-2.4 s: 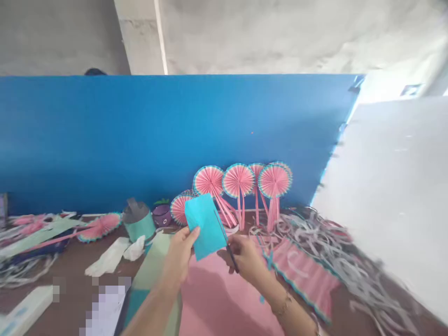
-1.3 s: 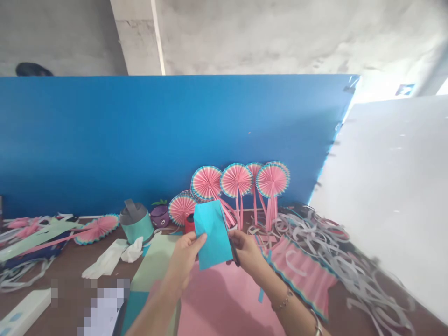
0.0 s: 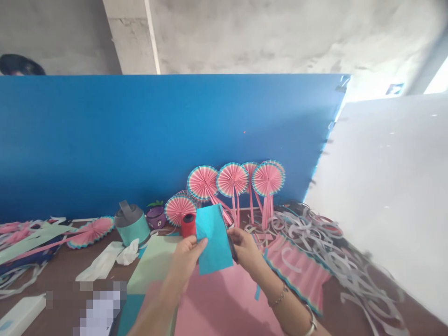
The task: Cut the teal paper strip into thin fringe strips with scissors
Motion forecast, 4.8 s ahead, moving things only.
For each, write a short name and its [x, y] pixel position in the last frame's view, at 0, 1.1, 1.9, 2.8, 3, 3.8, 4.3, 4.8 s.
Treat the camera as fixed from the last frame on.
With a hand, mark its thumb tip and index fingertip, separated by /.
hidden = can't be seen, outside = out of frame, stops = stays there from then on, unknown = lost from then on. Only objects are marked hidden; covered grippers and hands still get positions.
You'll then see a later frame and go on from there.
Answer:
teal folded paper: [214, 239] hidden [191, 222] [190, 221] [190, 221] [190, 222] [190, 221] [199, 227]
black-handled scissors: [230, 243] [220, 258] [220, 257] [221, 256] [221, 255] [221, 253] [221, 253] [223, 250]
right hand: [228, 246]/[224, 240] [210, 264]/[212, 255] [210, 263]/[213, 256] [210, 258]/[214, 256] [210, 258]/[214, 256] [212, 260]/[216, 256] [211, 258]/[215, 256] [212, 253]/[217, 252]

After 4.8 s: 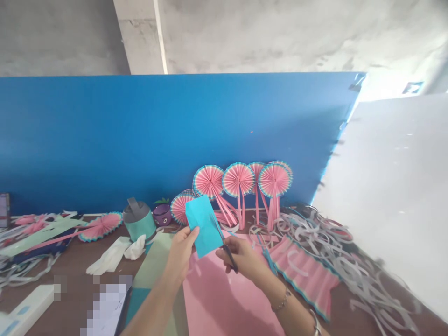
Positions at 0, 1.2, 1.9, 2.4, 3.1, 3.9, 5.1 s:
teal folded paper: [204, 226] [205, 227] [208, 229] [210, 232] [211, 234] [213, 235] [215, 239]
left hand: [202, 226]/[204, 231] [203, 227]/[206, 230] [205, 229]/[209, 231] [208, 232]/[210, 238] [211, 233]/[210, 240] [213, 234]/[214, 240] [216, 238]/[216, 244]
right hand: [216, 252]/[221, 252] [217, 253]/[221, 249] [220, 253]/[222, 248] [226, 252]/[223, 247] [228, 251]/[222, 245] [227, 249]/[222, 245] [226, 246]/[224, 243]

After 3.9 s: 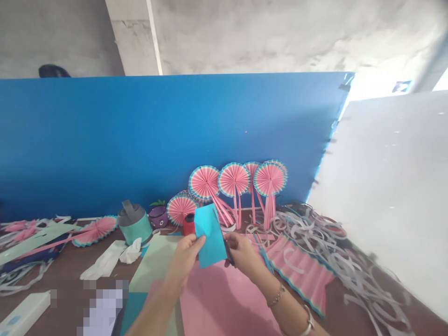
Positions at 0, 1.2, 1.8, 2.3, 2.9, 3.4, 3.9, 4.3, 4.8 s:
teal folded paper: [210, 235] [212, 240] [189, 220] [190, 222] stops
black-handled scissors: [227, 245] [230, 246] [222, 257] stops
left hand: [210, 235]/[211, 240] [213, 239]/[214, 245] [188, 223]/[184, 235] [190, 223]/[188, 231] stops
right hand: [224, 249]/[220, 245] [224, 246]/[222, 243] [212, 271]/[214, 256] [210, 277]/[213, 260] [210, 274]/[212, 258] [210, 273]/[213, 258] [210, 270]/[213, 258] [210, 270]/[214, 258] [210, 261]/[214, 258]

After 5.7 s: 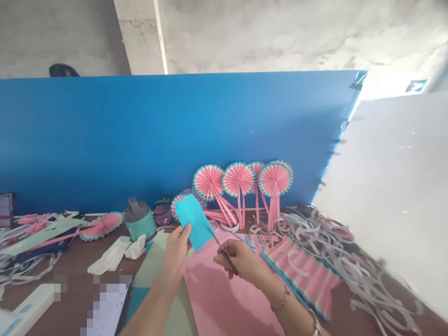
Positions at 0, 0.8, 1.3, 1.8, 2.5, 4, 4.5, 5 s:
teal folded paper: [195, 222] [194, 222] [199, 224] [201, 226] [207, 230] [214, 236] stops
black-handled scissors: [225, 253] [225, 253] [226, 252] [226, 250] [227, 248] [230, 246] stops
left hand: [195, 224]/[190, 234] [196, 224]/[194, 232] [199, 225]/[196, 236] [201, 226]/[203, 231] [207, 230]/[209, 235] [214, 234]/[217, 241] stops
right hand: [215, 257]/[219, 256] [216, 257]/[220, 258] [215, 256]/[219, 254] [216, 255]/[220, 252] [217, 255]/[220, 247] [224, 249]/[222, 244] [227, 250]/[222, 244] unknown

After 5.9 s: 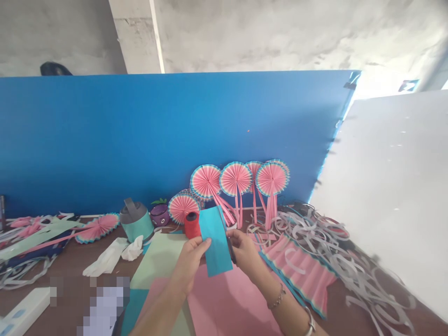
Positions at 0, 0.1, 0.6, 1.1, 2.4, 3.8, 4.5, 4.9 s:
teal folded paper: [215, 241] [216, 242] [193, 225] stops
black-handled scissors: [230, 245] [230, 245] [226, 251] [221, 259] stops
left hand: [216, 237]/[218, 243] [217, 238]/[219, 244] [194, 224]/[195, 230] [194, 224]/[193, 233] [192, 224]/[193, 230] stops
right hand: [226, 247]/[222, 242] [227, 248]/[222, 242] [216, 254]/[218, 250] [209, 267]/[213, 259] [209, 267]/[214, 260] [210, 267]/[213, 260] [211, 263]/[215, 260] [212, 262]/[215, 261]

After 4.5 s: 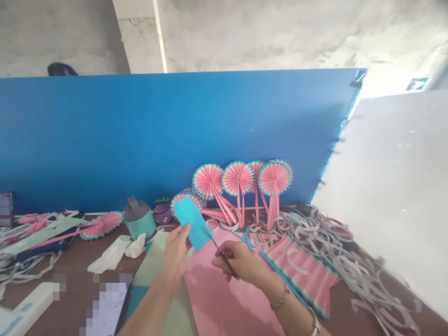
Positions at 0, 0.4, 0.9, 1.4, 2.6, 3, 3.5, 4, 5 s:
teal folded paper: [193, 224] [193, 224] [193, 224] [193, 224] [203, 228] [203, 229] [205, 231] [212, 237] [212, 238]
left hand: [193, 223]/[193, 228] [194, 223]/[194, 226] [194, 224]/[192, 228] [195, 223]/[193, 228] [203, 227]/[206, 233] [202, 227]/[204, 234] [205, 228]/[207, 237] [213, 234]/[213, 245] [213, 234]/[212, 244]
right hand: [213, 262]/[217, 259] [214, 261]/[217, 260] [214, 261]/[218, 260] [215, 263]/[217, 260] [214, 257]/[219, 254] [214, 256]/[219, 254] [214, 256]/[219, 249] [226, 255]/[220, 246] [226, 254]/[221, 247]

